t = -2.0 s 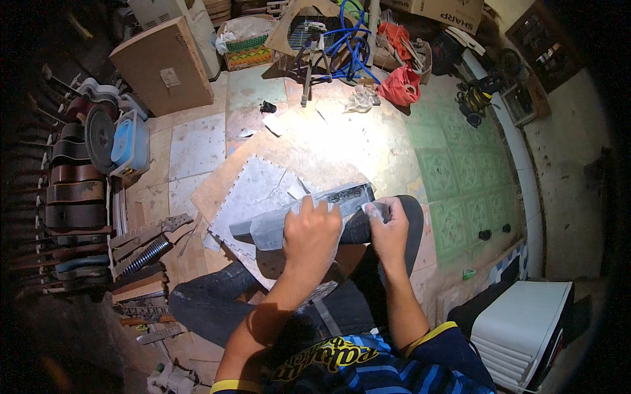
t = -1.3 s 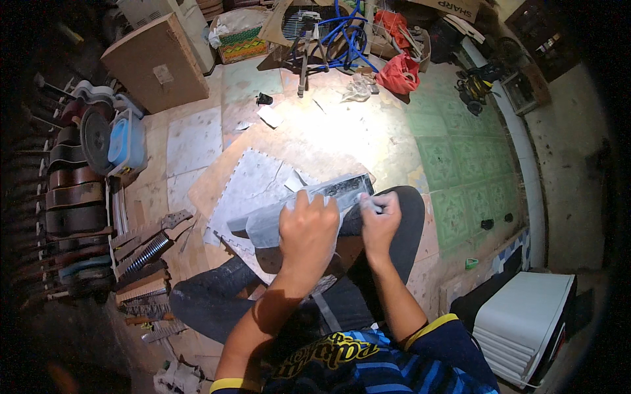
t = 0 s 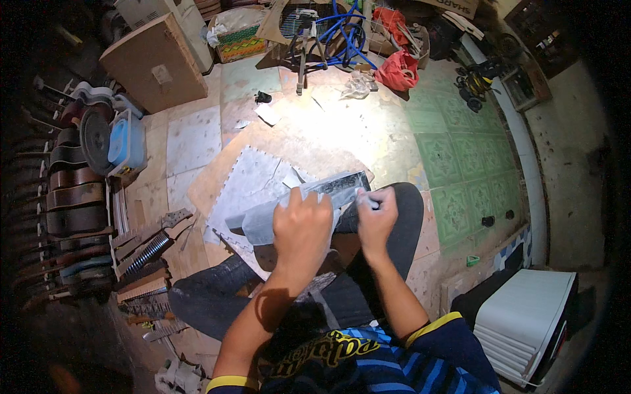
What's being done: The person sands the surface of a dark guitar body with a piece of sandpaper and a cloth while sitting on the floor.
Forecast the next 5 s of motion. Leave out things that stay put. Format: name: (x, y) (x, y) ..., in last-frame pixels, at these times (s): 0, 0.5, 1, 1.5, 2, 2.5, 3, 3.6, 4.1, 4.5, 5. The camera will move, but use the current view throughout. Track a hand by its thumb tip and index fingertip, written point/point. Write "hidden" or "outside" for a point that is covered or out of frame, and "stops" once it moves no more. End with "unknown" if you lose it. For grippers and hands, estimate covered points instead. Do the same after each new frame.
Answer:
grey sandpaper piece: (364, 197) (350, 206) (348, 207) (363, 191) (364, 183) (363, 185) (363, 197) (362, 195) (360, 202) (362, 180) (362, 193)
right hand: (350, 196)/(361, 202) (351, 196)/(362, 202) (346, 198)/(358, 203) (352, 191)/(363, 195) (357, 185)/(368, 191) (357, 182)/(367, 189) (358, 184)/(368, 190) (356, 187)/(367, 193) (355, 190)/(366, 195) (355, 182)/(367, 187) (355, 188)/(367, 193)

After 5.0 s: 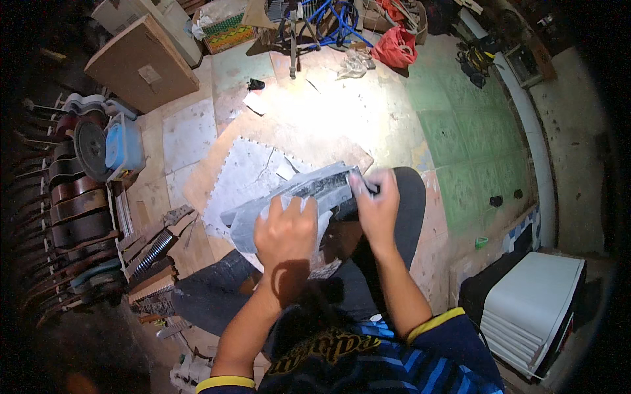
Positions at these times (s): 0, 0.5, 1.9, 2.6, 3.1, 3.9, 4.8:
dark dusty guitar body: (286, 209) (289, 205) (285, 206) (284, 206) (277, 211) (278, 217) (270, 225)
grey sandpaper piece: (359, 182) (340, 199) (313, 167) (297, 150) (301, 161) (308, 163) (323, 178)
grey sanding block: hidden hidden hidden (333, 185) (309, 181) (317, 180) (324, 207)
left hand: (311, 213)/(304, 214) (318, 208)/(300, 204) (296, 155)/(283, 155) (269, 157)/(274, 140) (273, 164)/(271, 152) (291, 173)/(284, 158) (314, 184)/(296, 162)
right hand: (351, 177)/(365, 181) (339, 185)/(353, 189) (331, 174)/(335, 173) (318, 199)/(348, 166) (290, 180)/(333, 137) (306, 176)/(332, 134) (338, 188)/(314, 147)

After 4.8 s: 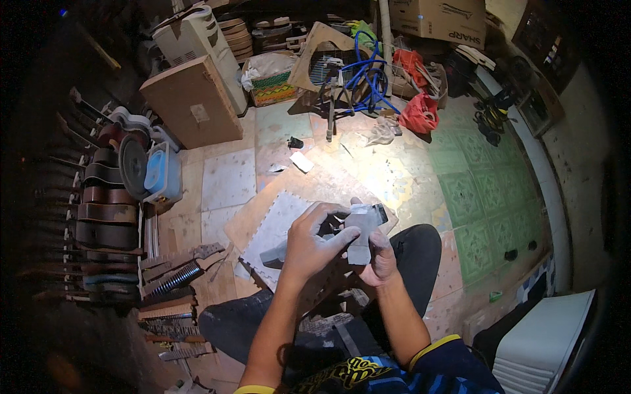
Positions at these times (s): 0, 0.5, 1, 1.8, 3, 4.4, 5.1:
dark dusty guitar body: (317, 259) (319, 262) (325, 259) (325, 254) (322, 241) (289, 237) (283, 239)
grey sandpaper piece: (361, 227) (364, 232) (364, 220) (366, 253) (400, 217) (347, 224) (349, 222)
grey sanding block: (359, 250) (364, 257) (375, 240) (368, 260) (399, 224) hidden hidden
left hand: (355, 230)/(343, 212) (358, 235)/(346, 213) (341, 232)/(336, 221) (358, 249)/(342, 227) (309, 248)/(293, 221) (308, 232)/(301, 208) (309, 235)/(302, 212)
right hand: (372, 234)/(353, 203) (378, 238)/(352, 212) (360, 242)/(369, 208) (380, 240)/(361, 230) (409, 208)/(405, 202) (345, 228)/(353, 217) (344, 225)/(352, 215)

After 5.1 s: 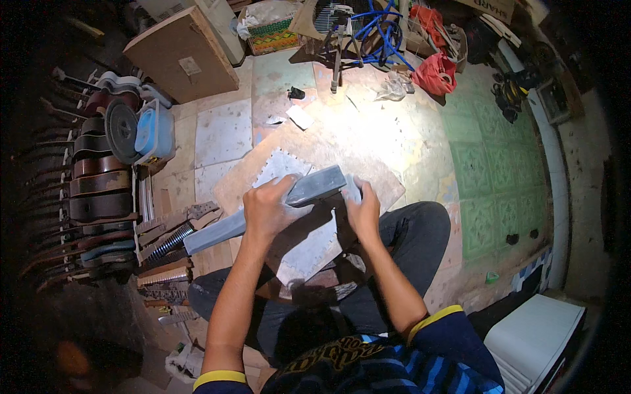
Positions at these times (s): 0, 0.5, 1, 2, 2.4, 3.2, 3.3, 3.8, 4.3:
grey sandpaper piece: (352, 189) (353, 191) (353, 191) (354, 187) (357, 186) (352, 189) (353, 194) (342, 208) (346, 207)
right hand: (346, 193)/(356, 181) (348, 191)/(358, 180) (348, 194)/(358, 183) (348, 194)/(359, 181) (349, 189)/(359, 178) (346, 192)/(357, 178) (345, 196)/(357, 182) (339, 219)/(345, 184) (341, 219)/(351, 189)

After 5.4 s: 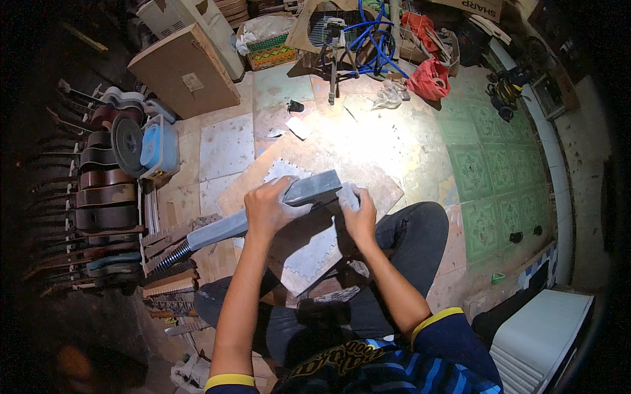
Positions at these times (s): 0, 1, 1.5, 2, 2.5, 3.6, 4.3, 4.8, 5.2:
grey sandpaper piece: (348, 197) (346, 201) (347, 203) (348, 207) (350, 193) (355, 187) (351, 209) (351, 197) (363, 190)
right hand: (343, 199)/(353, 191) (340, 204)/(350, 192) (340, 203)/(351, 192) (341, 210)/(353, 200) (343, 196)/(353, 186) (348, 194)/(358, 185) (344, 210)/(354, 199) (344, 201)/(354, 191) (356, 194)/(368, 177)

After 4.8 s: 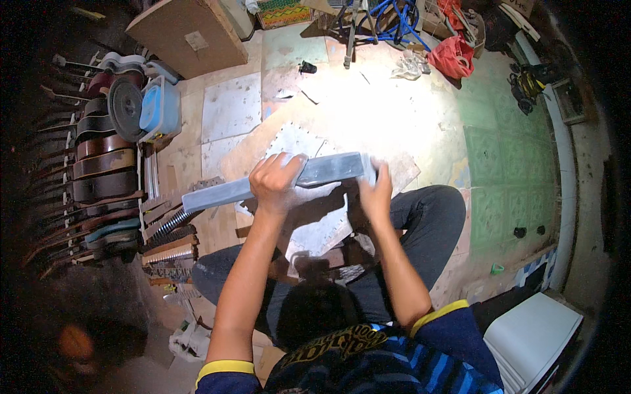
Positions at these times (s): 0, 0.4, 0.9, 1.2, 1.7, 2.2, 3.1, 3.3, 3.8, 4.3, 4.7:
grey sandpaper piece: (368, 169) (381, 163) (346, 202) (364, 179) (369, 177) (372, 175) (352, 173) (351, 171) (353, 176) (359, 174) (353, 176)
grey sanding block: hidden hidden hidden hidden (367, 184) (374, 189) (391, 185) stops
left hand: (330, 180)/(303, 163) (328, 173)/(299, 158) (324, 171)/(298, 155) (319, 172)/(294, 155) (324, 173)/(298, 154) (310, 175)/(290, 155) (333, 183)/(320, 158) (333, 182)/(319, 157) (336, 179)/(321, 154) stops
right hand: (360, 174)/(371, 164) (374, 166)/(388, 149) (344, 210)/(352, 168) (357, 185)/(368, 176) (370, 174)/(380, 172) (369, 174)/(369, 174) (351, 188)/(352, 172) stops

